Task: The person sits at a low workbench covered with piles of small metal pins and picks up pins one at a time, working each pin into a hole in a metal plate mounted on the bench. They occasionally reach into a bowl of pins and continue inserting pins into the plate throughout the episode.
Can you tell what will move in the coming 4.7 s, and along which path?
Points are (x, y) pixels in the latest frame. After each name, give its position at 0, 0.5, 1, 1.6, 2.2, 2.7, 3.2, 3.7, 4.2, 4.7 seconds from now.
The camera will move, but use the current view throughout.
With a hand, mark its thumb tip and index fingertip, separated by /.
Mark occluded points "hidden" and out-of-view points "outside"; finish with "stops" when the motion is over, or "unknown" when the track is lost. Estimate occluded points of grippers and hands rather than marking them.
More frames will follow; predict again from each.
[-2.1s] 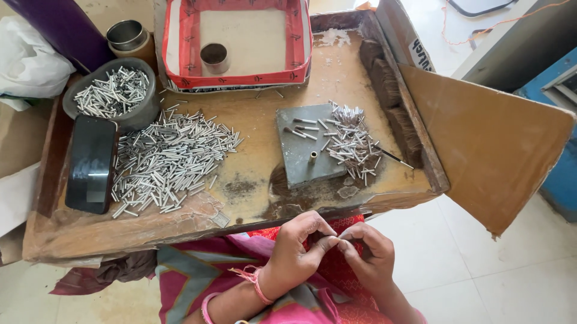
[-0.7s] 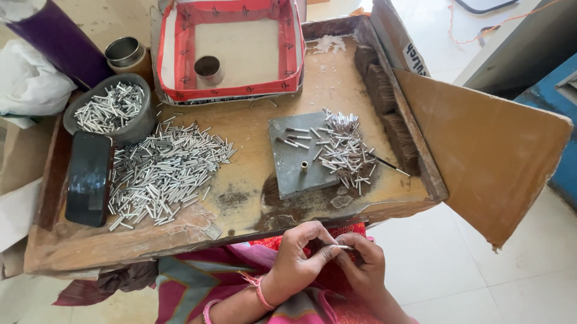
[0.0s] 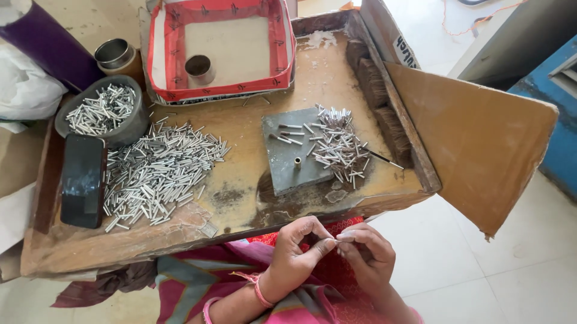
small silver metal pin: (343, 239) (306, 231) (295, 222) (275, 217) hidden hidden hidden hidden hidden hidden
left hand: (333, 242)/(327, 243) (303, 231)/(296, 238) (251, 213)/(244, 215) (253, 203)/(243, 187) (243, 211)/(247, 194) (252, 216)/(249, 193) (248, 209)/(250, 203) (245, 197)/(244, 188) (245, 190)/(241, 184) (229, 179)/(223, 172)
right hand: (343, 244)/(343, 238) (312, 236)/(312, 228) (295, 223)/(290, 215) (282, 222)/(275, 216) (271, 215)/(272, 204) (262, 221)/(256, 209) (265, 221)/(261, 210) (272, 205)/(265, 190) (267, 203)/(260, 193) (268, 206)/(257, 195)

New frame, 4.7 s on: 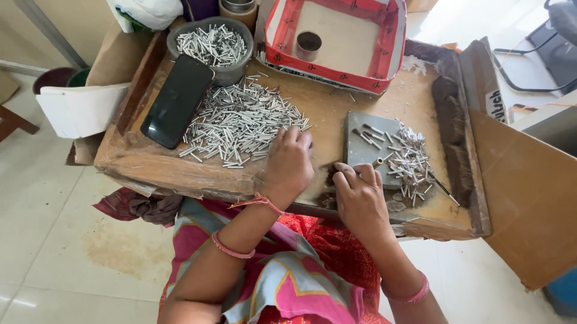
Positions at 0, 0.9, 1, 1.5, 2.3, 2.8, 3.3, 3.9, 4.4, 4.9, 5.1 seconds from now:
small silver metal pin: hidden hidden hidden hidden hidden (364, 219) (373, 231) (396, 212) stops
left hand: (305, 152)/(303, 143) (328, 139)/(344, 138) (329, 140)/(341, 140) (318, 176)/(326, 167) (345, 214)/(357, 194) (356, 217)/(357, 214) (366, 233)/(362, 234) (333, 177)/(332, 170) (339, 176)/(338, 168) (339, 180)/(340, 174) (339, 181)/(340, 176)
right hand: (340, 189)/(335, 175) (338, 180)/(336, 165) (338, 176)/(335, 164) (336, 179)/(335, 170) (362, 207)/(357, 204) (356, 234)/(359, 214) (369, 237)/(377, 232) (401, 214)/(402, 211) (397, 212)/(401, 210) stops

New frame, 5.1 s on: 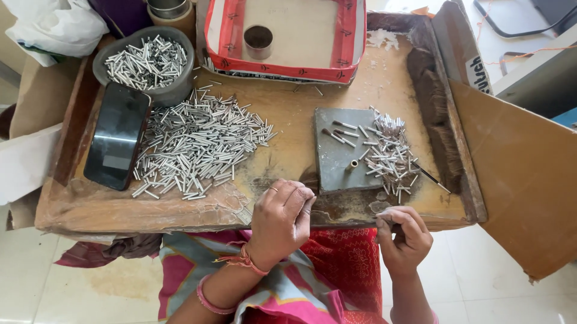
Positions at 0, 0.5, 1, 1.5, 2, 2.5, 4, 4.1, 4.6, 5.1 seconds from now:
short brass tube: (352, 166) (352, 166) (352, 166) (352, 166) (352, 166) (352, 166) (352, 166) (352, 166) (343, 177) (341, 174)
small silver metal pin: (380, 214) (378, 214) (379, 213) (382, 213) hidden hidden (364, 226) (369, 215) (364, 187) hidden
left hand: (310, 200)/(309, 196) (307, 209)/(312, 196) (308, 216)/(315, 198) (317, 249)/(316, 244) (333, 321)/(337, 316) (310, 267)/(314, 265) (354, 226)/(350, 234) (358, 216)/(355, 219) (355, 179)/(348, 171) (345, 180)/(338, 173)
right hand: (380, 218)/(382, 216) (377, 216)/(381, 214) (380, 216)/(383, 214) (383, 215)/(387, 213) (387, 216)/(395, 211) (383, 212)/(389, 208) (360, 233)/(364, 226) (365, 223)/(367, 216) (367, 194)/(365, 190) (361, 167)/(357, 163)

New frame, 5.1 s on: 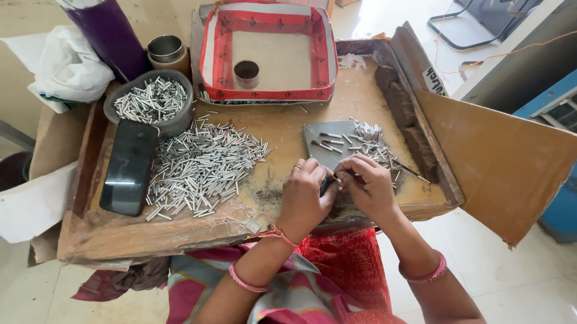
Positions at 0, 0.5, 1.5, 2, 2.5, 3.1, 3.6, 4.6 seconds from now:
right hand: (347, 170)/(343, 167) (333, 188)/(330, 167) (342, 189)/(337, 165) (341, 188)/(338, 163) (341, 184)/(343, 159) (345, 183)/(345, 171) (348, 183)/(348, 170) (346, 186)/(353, 157)

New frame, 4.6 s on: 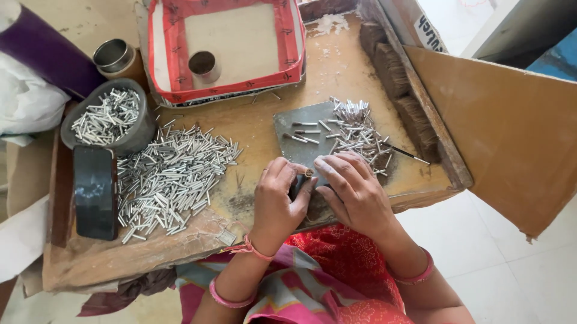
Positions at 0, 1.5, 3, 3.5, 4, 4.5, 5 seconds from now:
short brass tube: (305, 177) (316, 173) stops
left hand: (311, 180)/(303, 172) (319, 226)/(313, 226) unknown
right hand: (320, 189)/(321, 158) (339, 211)/(333, 209) (372, 192)/(368, 189) (363, 194)/(361, 191) (362, 203)/(361, 201) (357, 204)/(356, 201) (351, 204)/(351, 202)

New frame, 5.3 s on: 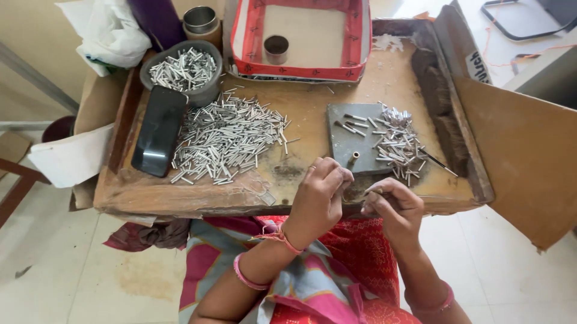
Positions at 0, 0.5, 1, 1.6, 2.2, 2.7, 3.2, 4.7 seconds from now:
left hand: (342, 185)/(347, 179) (359, 202)/(367, 193) (360, 228)/(371, 214) (362, 212)/(358, 208) (366, 206)/(360, 202) (370, 206)/(364, 201) (370, 206)/(364, 202) (369, 199)/(365, 193)
right hand: (376, 194)/(374, 192) (379, 201)/(374, 198) (386, 228)/(374, 213) (389, 221)/(388, 217) (370, 215)/(371, 212) (367, 218)/(369, 216) (367, 219)/(369, 216) (371, 214)/(372, 210)

